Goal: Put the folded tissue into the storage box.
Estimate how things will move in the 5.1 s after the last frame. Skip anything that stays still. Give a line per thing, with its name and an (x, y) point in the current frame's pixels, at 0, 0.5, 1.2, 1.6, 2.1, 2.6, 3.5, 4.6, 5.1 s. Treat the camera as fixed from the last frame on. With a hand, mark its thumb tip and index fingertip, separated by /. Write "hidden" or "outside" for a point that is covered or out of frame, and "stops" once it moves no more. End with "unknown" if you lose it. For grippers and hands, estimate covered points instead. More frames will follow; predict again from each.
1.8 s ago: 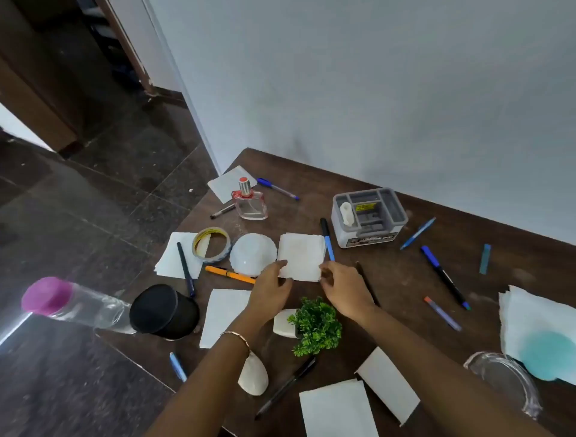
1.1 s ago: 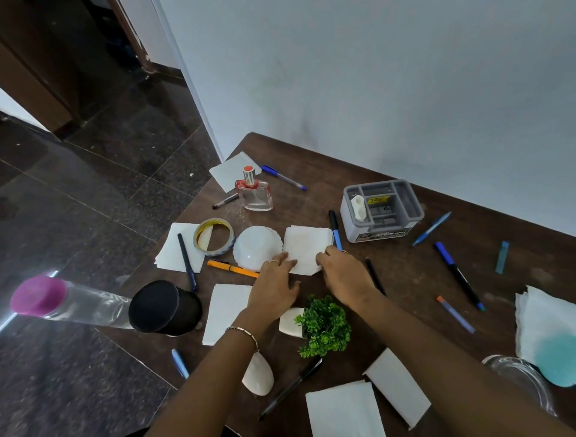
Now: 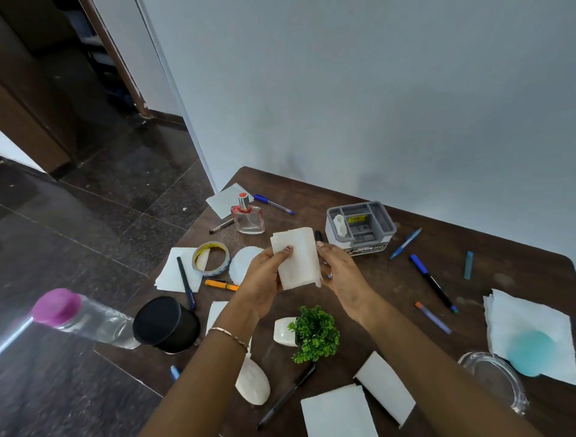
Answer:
white paper tissue: (298, 258) (327, 268) (346, 265) (345, 222) (355, 194) (366, 200) (358, 205) stops
left hand: (290, 248)/(292, 245) (319, 255)/(317, 248) (342, 254)/(323, 236) (343, 211)/(334, 206) (350, 177)/(352, 174) (356, 190)/(360, 188) (330, 216)/(324, 202) (206, 205)/(202, 207) (215, 197)/(209, 204)
right hand: (318, 244)/(311, 244) (328, 268)/(320, 259) (345, 263)/(335, 252) (353, 231)/(350, 227) (374, 203)/(370, 196) (374, 211)/(372, 204) (350, 222)/(359, 212) (265, 182)/(253, 183) (255, 196)/(243, 193)

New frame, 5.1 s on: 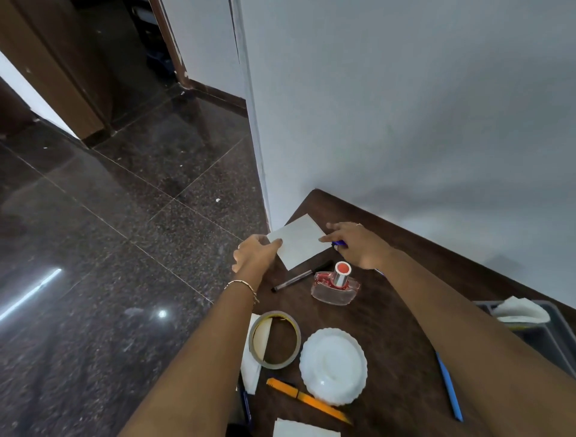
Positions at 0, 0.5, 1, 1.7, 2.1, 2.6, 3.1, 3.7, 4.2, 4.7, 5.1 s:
white paper tissue: (300, 241) (305, 238) (335, 217) (570, 414) outside (563, 423) (543, 368) (523, 304) (520, 301) (517, 302) (519, 298)
left hand: (283, 238)/(271, 242) (294, 237)/(286, 236) (324, 209)/(327, 204) outside outside outside (551, 380)/(533, 364) (533, 299)/(513, 297) (533, 301)/(529, 282) (523, 298)/(520, 282) (535, 294)/(529, 275)
right hand: (339, 246)/(320, 235) (340, 244)/(321, 234) (361, 205)/(350, 218) outside outside outside outside/(571, 373) (547, 323)/(539, 301) (546, 310)/(539, 298) (547, 316)/(536, 304) (546, 317)/(542, 301)

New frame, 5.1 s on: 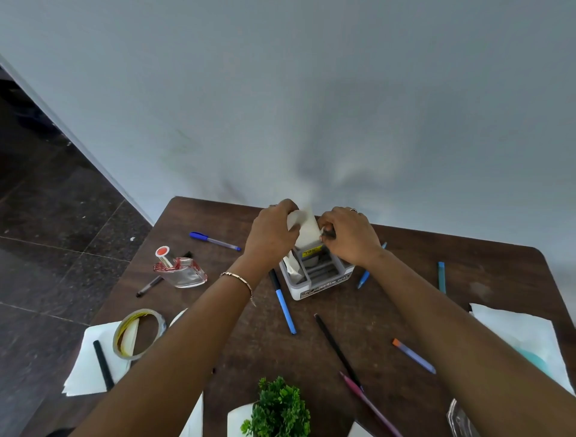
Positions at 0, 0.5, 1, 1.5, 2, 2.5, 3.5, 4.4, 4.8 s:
white paper tissue: (95, 359) (95, 359) (95, 359) (95, 359) (95, 359) (95, 359) (110, 353) (95, 352) (64, 343)
left hand: (298, 222)/(296, 209) (310, 228)/(308, 210) (300, 226)/(301, 220) (310, 235)/(304, 232) (309, 242)/(301, 229) (255, 281)/(244, 264) (87, 370)/(59, 361) (77, 344)/(73, 356) (32, 336)/(36, 348)
right hand: (321, 235)/(319, 225) (325, 236)/(327, 228) (326, 239)/(323, 230) (320, 236)/(318, 225) (329, 239)/(316, 223) (283, 282)/(269, 262) (136, 358)/(138, 348) (145, 345)/(141, 339) (148, 346)/(138, 340)

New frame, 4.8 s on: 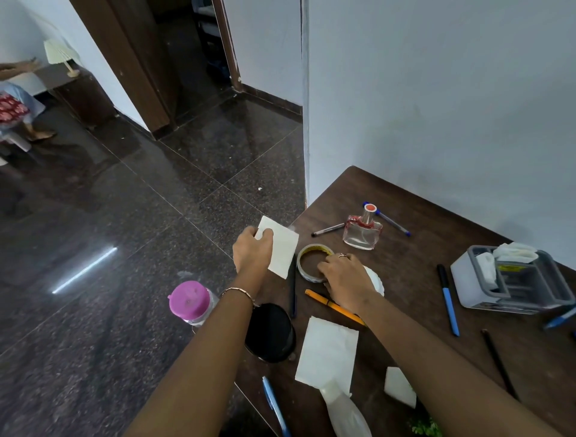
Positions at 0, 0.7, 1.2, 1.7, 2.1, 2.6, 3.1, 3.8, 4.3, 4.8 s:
white paper tissue: (278, 245) (371, 277) (468, 346) (546, 384) (539, 360) (545, 333) (517, 282) (549, 260) outside outside
left hand: (265, 230)/(264, 239) (355, 261)/(340, 256) (462, 336)/(424, 299) (522, 377)/(523, 327) (525, 359)/(541, 308) (528, 310)/(497, 291) (512, 274)/(502, 264) (567, 255)/(560, 224) outside (491, 258)/(476, 246)
right hand: (325, 278)/(317, 269) (390, 282)/(399, 267) (500, 358)/(532, 308) (562, 389)/outside (557, 369)/(567, 352) outside/(575, 318) (556, 306)/(564, 298) (543, 287)/(562, 258) outside outside

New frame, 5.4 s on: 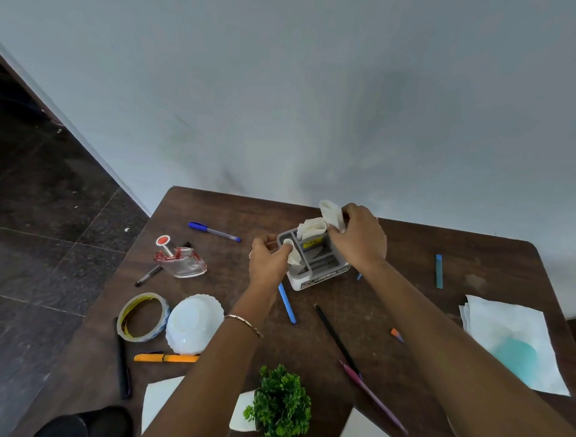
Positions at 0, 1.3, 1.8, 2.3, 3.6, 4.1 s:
white paper tissue: (331, 214) (337, 228) stops
white paper tissue: (160, 398) (160, 398) (160, 398) (160, 398) (185, 377) (266, 359)
left hand: (289, 242)/(277, 237) (281, 256)/(269, 249) (221, 340)/(212, 329) outside (122, 427)/(97, 417) (217, 369)/(245, 357)
right hand: (331, 223)/(341, 216) (353, 225)/(349, 218) (298, 336)/(290, 322) (202, 418)/(195, 400) (169, 406)/(159, 379) (304, 381)/(268, 394)

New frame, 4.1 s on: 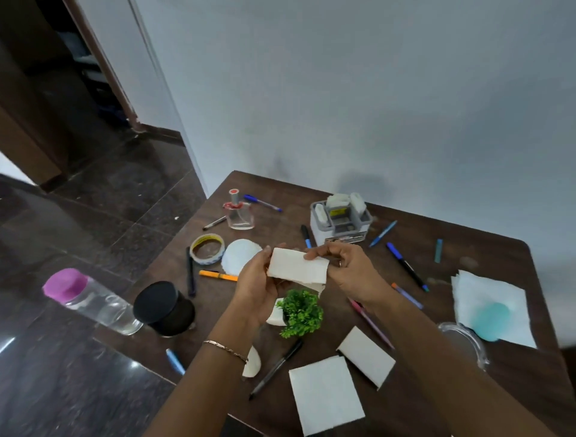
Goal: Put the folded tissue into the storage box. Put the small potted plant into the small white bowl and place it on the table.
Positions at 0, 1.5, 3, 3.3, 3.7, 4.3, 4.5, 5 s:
white paper tissue: (298, 268) (364, 203) (360, 203) (364, 199) (363, 202) stops
grey compartment storage box: (340, 222) (340, 222) (340, 222) (340, 222) (340, 222) (343, 214) (340, 213) (366, 195)
left hand: (272, 248)/(289, 248) (342, 190)/(345, 177) (356, 206)/(360, 198) (357, 202)/(360, 196) (358, 199)/(364, 195) (336, 209)/(310, 195) (341, 223)/(326, 210) (353, 201)/(346, 190)
right hand: (325, 268)/(304, 259) (364, 203)/(369, 193) (361, 215)/(366, 209) (363, 208)/(371, 201) (369, 211)/(373, 210) (379, 202)/(380, 206) (374, 208)/(367, 216) (398, 197)/(387, 210)

